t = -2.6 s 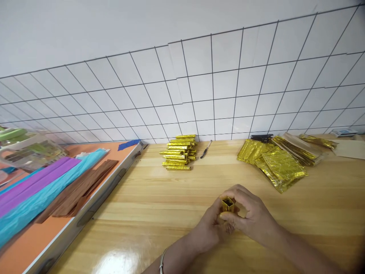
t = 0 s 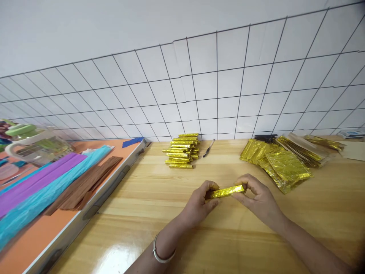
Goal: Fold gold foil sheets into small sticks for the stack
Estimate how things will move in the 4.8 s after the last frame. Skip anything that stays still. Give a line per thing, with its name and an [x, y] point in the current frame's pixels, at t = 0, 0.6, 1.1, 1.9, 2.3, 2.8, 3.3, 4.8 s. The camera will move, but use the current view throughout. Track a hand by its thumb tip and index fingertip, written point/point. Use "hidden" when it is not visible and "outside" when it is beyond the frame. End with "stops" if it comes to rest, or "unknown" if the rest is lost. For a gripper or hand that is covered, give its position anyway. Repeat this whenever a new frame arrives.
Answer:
gold foil stick: [226, 192] [221, 197] [227, 211] [227, 209] [202, 179] [181, 127] hidden hidden
gold foil sheet with paper backing: [288, 167] [288, 167] [288, 167] [288, 167] [288, 167] [288, 167] [288, 167] [232, 184]
left hand: [219, 200]/[219, 193] [223, 204]/[221, 194] [229, 218]/[235, 212] [219, 209]/[230, 202] [201, 183]/[205, 175] [187, 137]/[188, 125] [221, 184]/[223, 182] [209, 172]/[217, 172]
right hand: [235, 191]/[237, 187] [228, 202]/[226, 200] [229, 206]/[225, 206] [229, 207]/[219, 195] [226, 207]/[220, 191] [227, 207]/[220, 194] [229, 200]/[225, 195] [248, 176]/[243, 178]

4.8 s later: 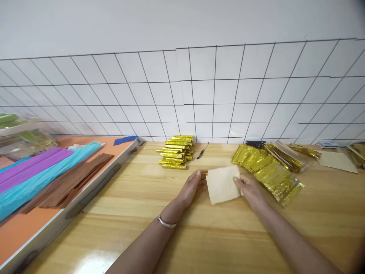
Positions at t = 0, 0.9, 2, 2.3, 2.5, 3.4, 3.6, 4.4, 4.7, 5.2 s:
gold foil sheet with paper backing: [223, 185] [220, 183] [214, 180] [214, 181] [215, 181] [218, 181] [217, 183] [218, 187] stops
left hand: [201, 173]/[209, 173] [205, 181]/[207, 173] [200, 181]/[202, 174] [201, 192]/[206, 183] [204, 191]/[207, 186] [208, 190]/[208, 191] [208, 188]/[209, 187] [206, 187]/[207, 183] [211, 190]/[214, 187] [222, 206]/[223, 189]
right hand: [237, 177]/[233, 179] [235, 184]/[232, 186] [229, 186]/[231, 172] [221, 201]/[219, 184] [222, 198]/[220, 185] [223, 196]/[219, 187] [225, 191]/[223, 189] [229, 187]/[230, 181] [230, 188]/[232, 179] [232, 186]/[231, 182]

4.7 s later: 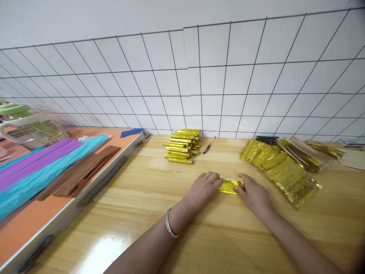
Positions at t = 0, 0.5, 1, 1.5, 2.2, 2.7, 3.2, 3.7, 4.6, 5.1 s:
left hand: [218, 187]/[222, 184] [230, 204]/[232, 186] [236, 213]/[234, 189] [234, 212]/[236, 189] [234, 206]/[234, 189] [234, 208]/[233, 187] [234, 207]/[233, 187] [234, 207]/[234, 189] [236, 208]/[237, 189] [238, 214]/[237, 189]
right hand: [239, 186]/[240, 176] [241, 184]/[240, 180] [241, 183]/[240, 179] [228, 205]/[227, 184] [233, 198]/[230, 180] [245, 178]/[242, 174] [245, 178]/[241, 175] [244, 180]/[242, 181] [244, 178]/[241, 177] [232, 202]/[229, 182]

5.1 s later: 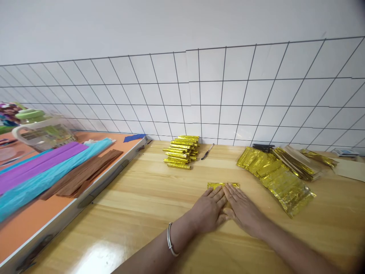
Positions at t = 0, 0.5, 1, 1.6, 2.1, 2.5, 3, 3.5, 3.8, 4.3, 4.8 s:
gold foil sheet with paper backing: [224, 187] [222, 190] [223, 191] [223, 192] [225, 192] [225, 192] [224, 192] [224, 192] [224, 193] [225, 191] [227, 204]
left hand: [231, 218]/[232, 194] [222, 223]/[224, 198] [215, 218]/[215, 201] [214, 195]/[212, 181] [217, 201]/[218, 184] [217, 201]/[219, 184] [217, 201]/[218, 184] [217, 202]/[218, 183] [216, 202]/[216, 183] [216, 199]/[218, 199] [210, 211]/[214, 212]
right hand: [227, 208]/[224, 188] [234, 215]/[228, 195] [244, 216]/[238, 197] [242, 192]/[240, 183] [242, 194]/[237, 180] [243, 193]/[238, 186] [242, 194]/[240, 192] [242, 196]/[240, 196] [245, 197]/[241, 194] [243, 200]/[237, 196] [247, 213]/[240, 213]

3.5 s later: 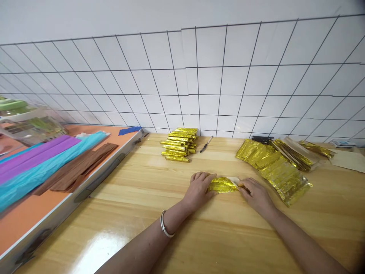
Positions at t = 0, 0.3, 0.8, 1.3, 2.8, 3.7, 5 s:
gold foil sheet with paper backing: [224, 184] [224, 185] [225, 183] [227, 196] stops
left hand: [217, 193]/[218, 176] [216, 194]/[216, 176] [216, 191]/[218, 191] [210, 203]/[214, 203] [214, 196]/[210, 199] [227, 220]/[231, 208] [220, 219]/[229, 210]
right hand: [242, 188]/[239, 187] [244, 188]/[240, 186] [243, 192]/[237, 188] [247, 204]/[240, 204] [244, 202]/[247, 206] stops

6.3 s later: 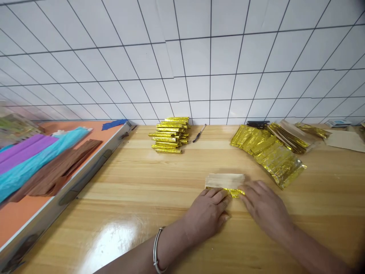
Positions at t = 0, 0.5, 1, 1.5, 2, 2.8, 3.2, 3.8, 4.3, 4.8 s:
gold foil sheet with paper backing: [225, 185] [225, 186] [224, 187] [230, 199] [219, 192] [213, 189] stops
left hand: [230, 218]/[234, 198] [224, 226]/[229, 202] [217, 224]/[220, 201] [219, 219]/[218, 198] [214, 191]/[225, 182] [193, 192]/[204, 184] [201, 202]/[204, 196] [202, 194]/[198, 195] [200, 193]/[200, 191] [207, 204]/[212, 201]
right hand: [241, 196]/[237, 189] [244, 218]/[237, 200] [243, 217]/[238, 199] [239, 246]/[235, 230] [252, 200]/[238, 184] [236, 199]/[227, 189] [236, 202]/[229, 194] [234, 197]/[234, 198] [234, 198]/[235, 199] [236, 197]/[234, 193]

